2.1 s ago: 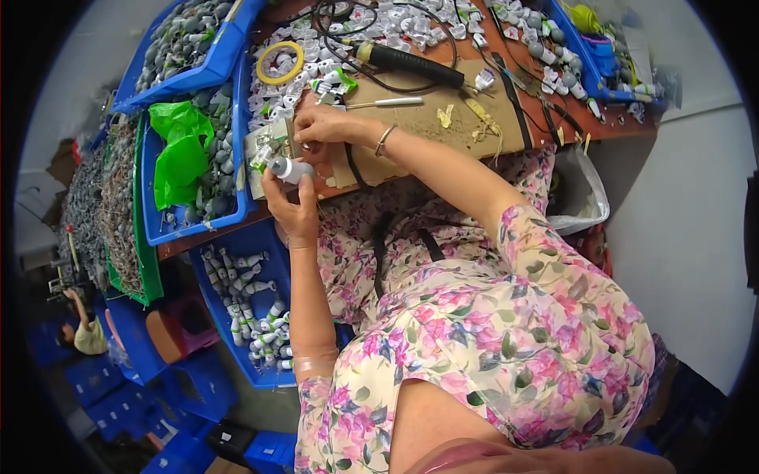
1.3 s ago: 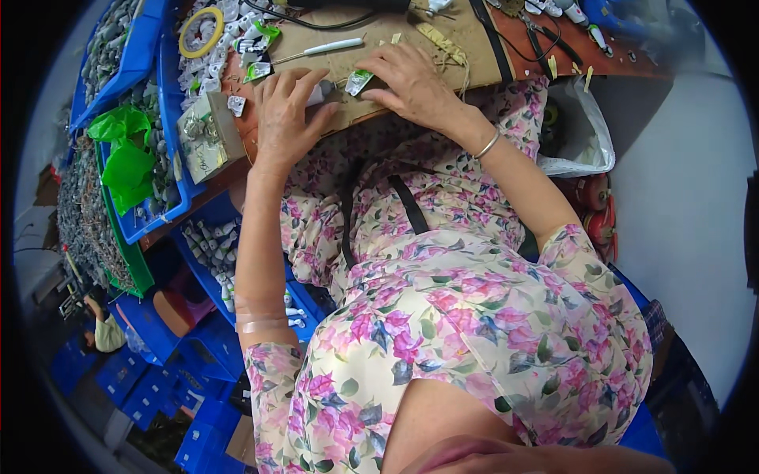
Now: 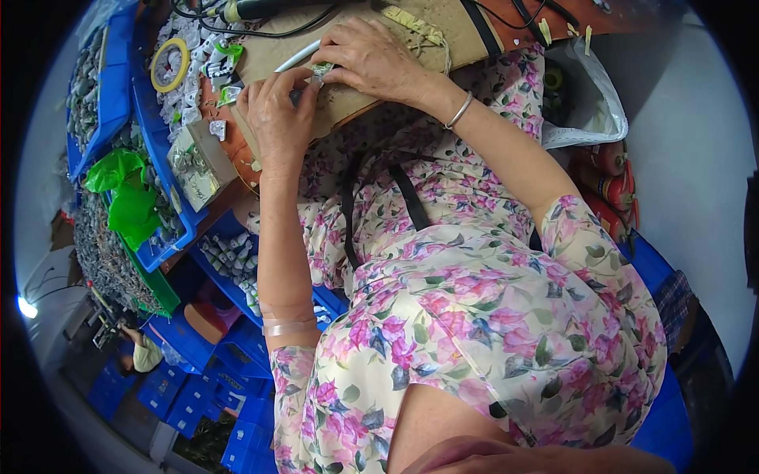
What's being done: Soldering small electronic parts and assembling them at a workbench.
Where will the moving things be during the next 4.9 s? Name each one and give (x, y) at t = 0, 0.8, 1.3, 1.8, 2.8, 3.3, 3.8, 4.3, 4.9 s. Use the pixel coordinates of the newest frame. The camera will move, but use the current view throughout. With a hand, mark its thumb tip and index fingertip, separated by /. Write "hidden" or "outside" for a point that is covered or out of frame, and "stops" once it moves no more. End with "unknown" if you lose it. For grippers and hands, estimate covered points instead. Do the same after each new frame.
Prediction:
grey and white toy figure body: (299, 94) (298, 93) (293, 92) (285, 102) (286, 99) (289, 100) (284, 107) (280, 114) (281, 115)
left hand: (314, 85)/(305, 77) (312, 84)/(305, 76) (301, 84)/(296, 82) (297, 87)/(292, 84) (296, 92)/(294, 87) (298, 90)/(295, 85) (319, 92)/(314, 92) (299, 120)/(274, 92) (287, 123)/(272, 104)
right hand: (323, 79)/(316, 59) (322, 78)/(317, 58) (320, 82)/(312, 60) (312, 72)/(293, 59) (331, 63)/(321, 44) (315, 71)/(314, 55) (327, 48)/(322, 39) (330, 97)/(321, 54) (311, 94)/(306, 68)

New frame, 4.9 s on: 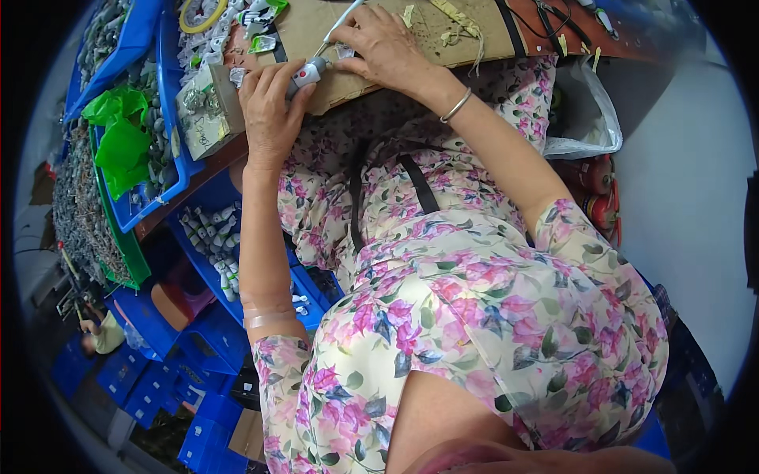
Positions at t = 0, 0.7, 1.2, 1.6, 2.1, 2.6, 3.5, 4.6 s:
left hand: (310, 84)/(301, 62) (336, 58)/(333, 46) (338, 60)/(337, 54) (338, 62)/(338, 55) (341, 63)/(338, 59) (343, 63)/(340, 59) (344, 65)/(343, 62) (347, 74)/(344, 75)
right hand: (338, 63)/(340, 37) (351, 62)/(337, 25) (353, 61)/(339, 24) (353, 64)/(351, 36) (357, 58)/(359, 51) (357, 60)/(361, 51) (358, 69)/(357, 34) outside

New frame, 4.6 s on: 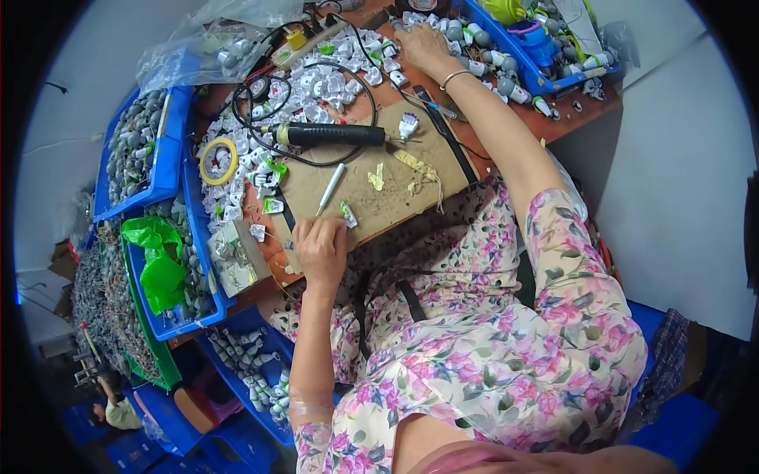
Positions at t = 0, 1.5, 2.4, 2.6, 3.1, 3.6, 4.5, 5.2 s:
grey and black soldering iron: (429, 104) (489, 143) (488, 144) (484, 153) (492, 153) (496, 148) (461, 65) (339, 168)
left hand: (342, 226)/(339, 228) (338, 222)/(336, 220) (337, 222)/(336, 220) (336, 221)/(334, 220) (336, 223)/(334, 221) (336, 222)/(335, 221) (338, 212)/(337, 209) (289, 224)/(266, 212)
right hand: (405, 45)/(401, 40) (525, 161)/(510, 155) (500, 170)/(500, 153) (499, 179)/(493, 165) (504, 178)/(502, 166) (528, 160)/(512, 153) (453, 87)/(446, 78) (360, 189)/(351, 175)

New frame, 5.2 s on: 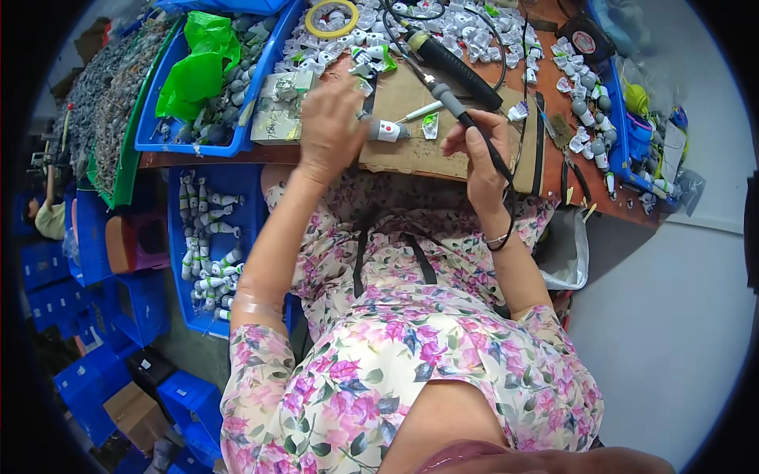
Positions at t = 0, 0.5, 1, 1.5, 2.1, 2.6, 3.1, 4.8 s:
grey and black soldering iron: (449, 102) (410, 82) (434, 81) (420, 87) (395, 84) (381, 89) stops
left hand: (367, 114)/(359, 87) (313, 66)/(301, 63) (334, 53)/(326, 68) (320, 65)/(310, 54) (320, 72)/(317, 69) stops
right hand: (471, 129)/(466, 113) (437, 93)/(427, 85) (455, 98)/(450, 86) (444, 100)/(437, 91) (420, 93)/(411, 87) (401, 104)/(399, 95) (399, 100)/(397, 91) (400, 98)/(398, 93)

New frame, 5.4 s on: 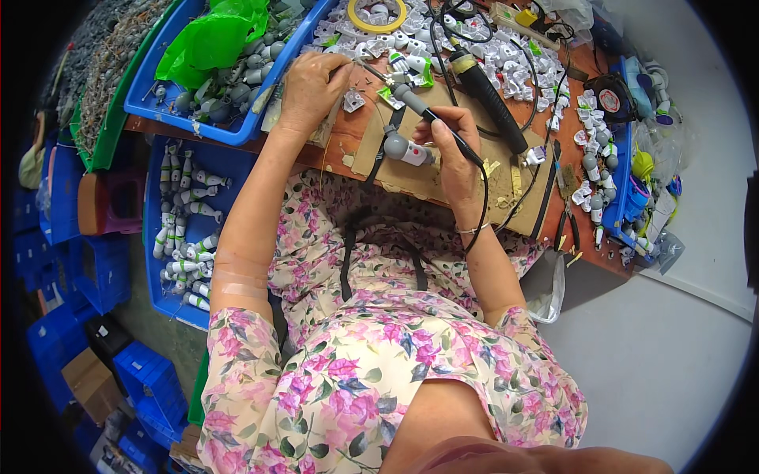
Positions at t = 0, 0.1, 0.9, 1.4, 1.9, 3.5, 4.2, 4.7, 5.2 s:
grey and black soldering iron: (414, 102) (416, 101) (434, 108) (422, 130) (567, 194) (562, 221) (560, 215) (558, 217) (565, 213)
right hand: (438, 121)/(431, 113) (439, 121)/(432, 112) (460, 133)/(453, 117) (437, 170)/(432, 159) (552, 218)/(563, 210) (569, 243)/(565, 232) (551, 230)/(561, 221) (546, 235)/(555, 224) (570, 232)/(567, 222)

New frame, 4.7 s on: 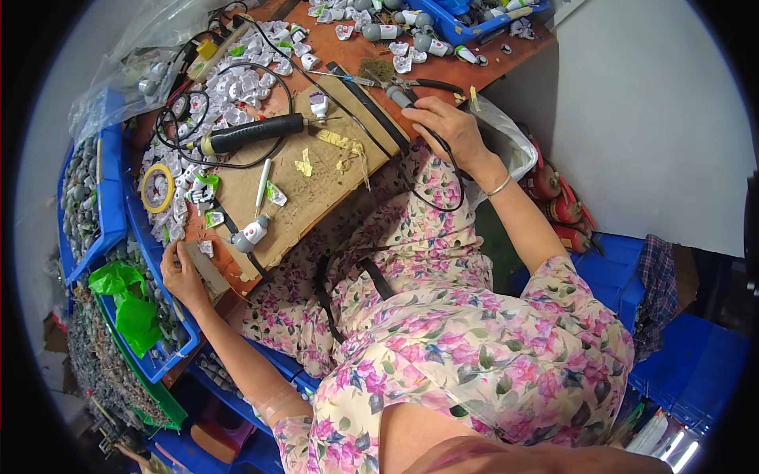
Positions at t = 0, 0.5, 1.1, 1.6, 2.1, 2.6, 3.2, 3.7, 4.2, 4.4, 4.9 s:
grey and black soldering iron: (406, 102) (414, 87) (419, 90) (404, 101) (406, 98) (418, 86) (403, 97) (406, 98) (413, 89) (398, 91) (242, 184)
right hand: (420, 124)/(410, 111) (437, 92)/(428, 88) (447, 95)/(435, 93) (417, 123)/(410, 107) (421, 123)/(414, 106) (445, 89)/(436, 88) (440, 106)/(426, 97) (423, 120)/(413, 106) (435, 112)/(425, 99) (438, 93)/(419, 86) (268, 165)/(259, 166)

